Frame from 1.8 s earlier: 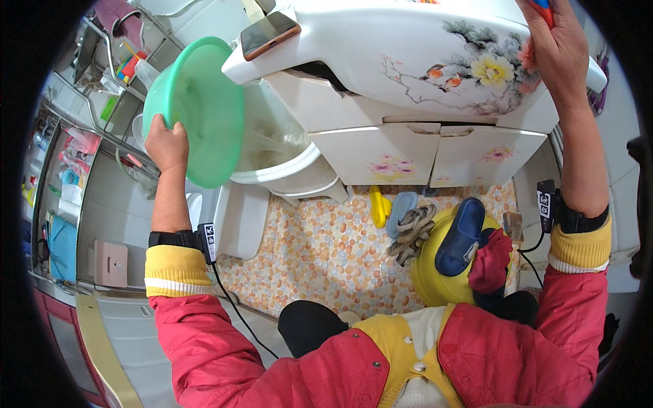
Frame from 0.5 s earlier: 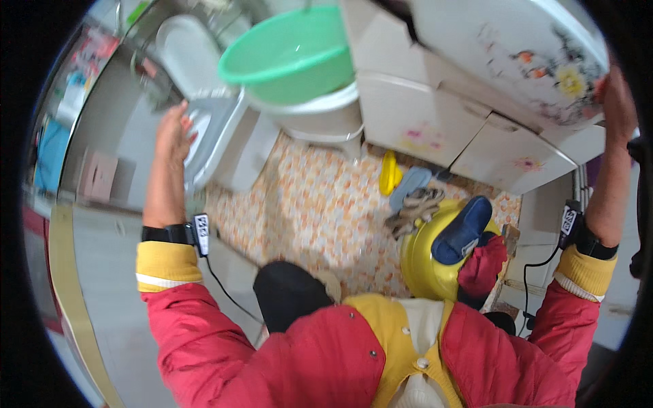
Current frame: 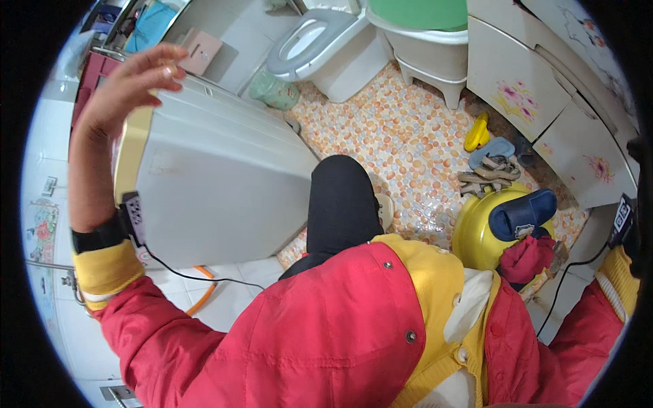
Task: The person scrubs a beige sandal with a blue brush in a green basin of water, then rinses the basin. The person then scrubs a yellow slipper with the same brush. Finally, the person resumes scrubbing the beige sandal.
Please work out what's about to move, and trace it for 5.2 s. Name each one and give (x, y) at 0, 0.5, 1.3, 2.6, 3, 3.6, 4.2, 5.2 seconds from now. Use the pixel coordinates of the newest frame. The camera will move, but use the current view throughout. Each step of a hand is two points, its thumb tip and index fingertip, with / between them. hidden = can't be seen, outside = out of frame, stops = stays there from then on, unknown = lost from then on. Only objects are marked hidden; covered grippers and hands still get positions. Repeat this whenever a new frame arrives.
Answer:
yellow slipper with cartoon charm: (476, 134) (476, 134) (476, 134) (476, 134) (478, 134) (453, 123) (460, 167) (449, 178)

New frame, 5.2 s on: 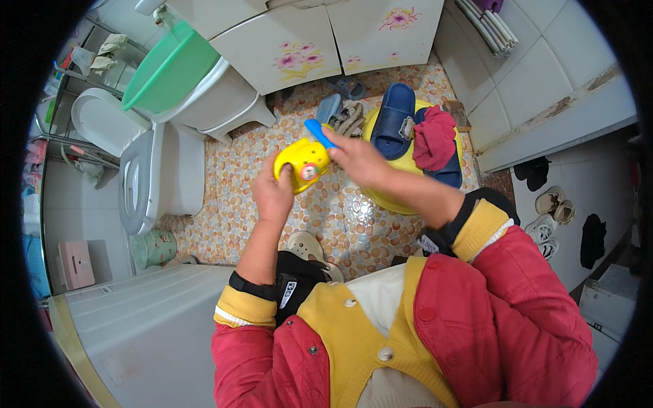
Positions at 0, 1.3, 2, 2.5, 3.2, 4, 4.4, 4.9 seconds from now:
blue and red scrub brush: (320, 135) (324, 139) (342, 115) (313, 140) (344, 119) (334, 126) (330, 128) (306, 149)
yellow slipper with cartoon charm: (303, 163) (299, 154) (286, 149) (313, 165) (304, 139) (288, 145) (304, 150) (318, 142)
left hand: (291, 169)/(284, 154) (282, 166)/(274, 155) (271, 165)/(263, 155) (301, 170)/(293, 152) (315, 173)/(302, 145) (263, 155)/(266, 143) (294, 173)/(285, 139) (302, 170)/(295, 147)
right hand: (331, 150)/(322, 127) (338, 154)/(326, 134) (347, 138)/(340, 113) (333, 162)/(318, 135) (334, 163)/(341, 121) (345, 140)/(342, 115) (342, 144)/(333, 119) (325, 165)/(311, 138)

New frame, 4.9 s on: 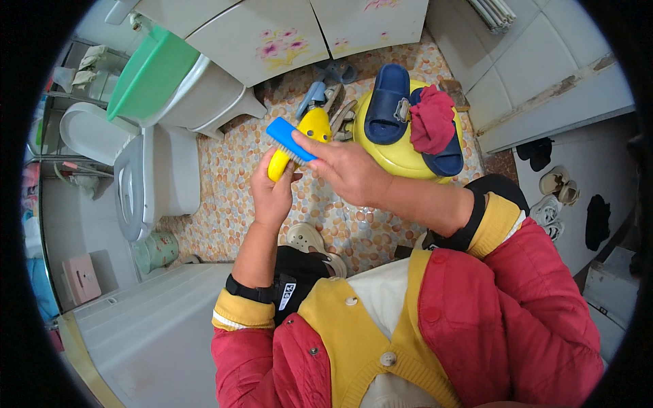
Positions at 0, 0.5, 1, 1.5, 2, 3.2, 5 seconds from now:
blue and red scrub brush: (293, 142) (295, 139) (326, 107) (358, 83) (297, 118) (301, 120) (307, 144)
yellow slipper with cartoon charm: (305, 134) (307, 140) (304, 148) (323, 144) (294, 159) (277, 154) (282, 144)
left hand: (292, 163)/(283, 139) (292, 164)/(288, 145) (290, 165)/(284, 143) (313, 189)/(304, 150) (310, 182)/(296, 139) (291, 178)/(281, 140) (291, 147)/(299, 139)
right hand: (315, 157)/(297, 130) (313, 160)/(293, 129) (336, 125)/(330, 100) (340, 106)/(348, 75) (324, 148)/(305, 116) (327, 143)/(311, 109) (312, 157)/(300, 141)

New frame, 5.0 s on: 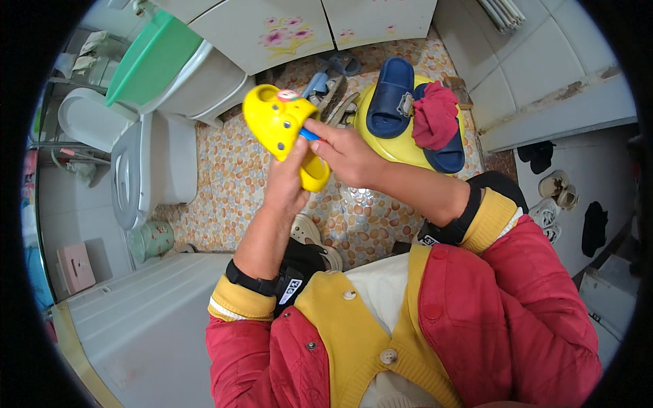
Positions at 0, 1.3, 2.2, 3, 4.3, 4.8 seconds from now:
blue and red scrub brush: (308, 134) (339, 78) (323, 110) (321, 109) (311, 90) (338, 74)
yellow slipper with cartoon charm: (283, 133) (248, 139) (300, 169) (287, 156) (137, 109) hidden
left hand: (291, 136)/(300, 129) (254, 166)/(275, 133) (290, 213)/(323, 183) (290, 205)/(312, 165) (107, 123)/(154, 80) unknown
right hand: (313, 146)/(301, 130) (357, 103)/(343, 79) (351, 126)/(328, 112) (339, 127)/(324, 107) (337, 118)/(317, 75) (361, 105)/(343, 59)

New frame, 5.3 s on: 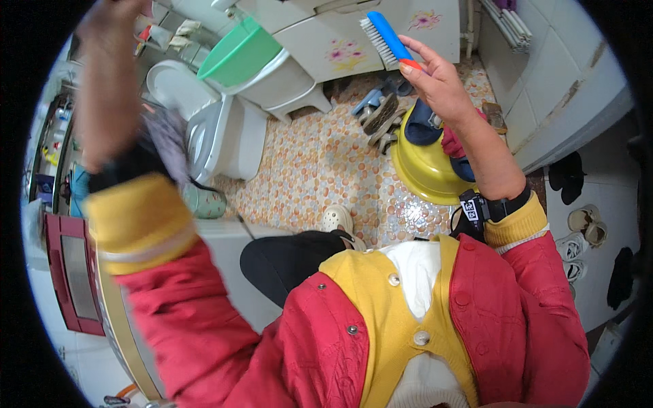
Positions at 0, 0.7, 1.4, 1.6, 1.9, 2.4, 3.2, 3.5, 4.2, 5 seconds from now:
blue and red scrub brush: (390, 44) (336, 134) (354, 134) (336, 148) (349, 137) (363, 105) (369, 110) (365, 112) (366, 115) (363, 121)
yellow slipper with cartoon charm: (183, 96) (315, 127) (336, 135) (312, 132) (332, 135) (306, 129) (330, 121) (329, 121) (327, 122) (330, 126)
right hand: (403, 69)/(395, 43) (353, 144)/(342, 123) (363, 147)/(355, 123) (353, 154)/(342, 137) (352, 149)/(342, 134) (371, 120)/(371, 98) (359, 156)/(363, 130) (363, 153)/(361, 126) (362, 154)/(354, 125) (360, 151)/(359, 147)

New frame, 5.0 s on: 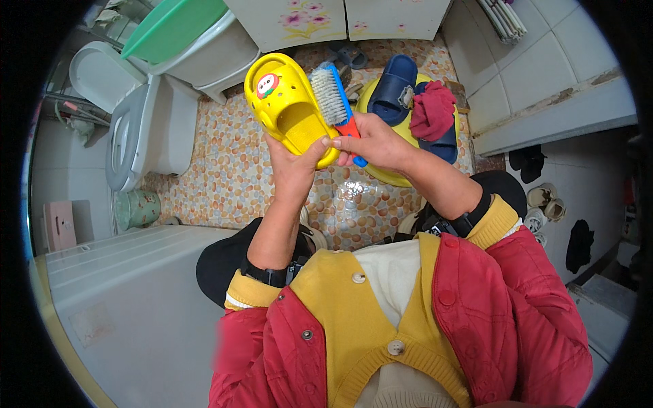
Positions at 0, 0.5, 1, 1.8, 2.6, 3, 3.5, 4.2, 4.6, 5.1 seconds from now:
blue and red scrub brush: (335, 103) (348, 98) (339, 105) (335, 169) (342, 165) (374, 82) (314, 166) (317, 126) (333, 100) (312, 143)
yellow slipper with cartoon charm: (291, 109) (303, 103) (296, 118) (295, 148) (306, 125) (311, 132) (287, 125) (306, 110) (305, 131) (302, 125)
left hand: (323, 139)/(289, 117) (323, 137)/(303, 116) (276, 135)/(248, 96) (232, 129)/(252, 138) (255, 127)/(257, 119) (251, 126)/(251, 120) (293, 125)/(305, 120) (292, 125)/(306, 118) (291, 129)/(288, 119) (297, 134)/(282, 118)
right hand: (332, 142)/(328, 136) (332, 140)/(331, 130) (344, 148)/(338, 123) (350, 146)/(340, 132) (358, 135)/(341, 118) (352, 113)/(349, 114) (328, 169)/(309, 139) (335, 146)/(322, 112) (343, 121)/(346, 83) (333, 154)/(327, 122)

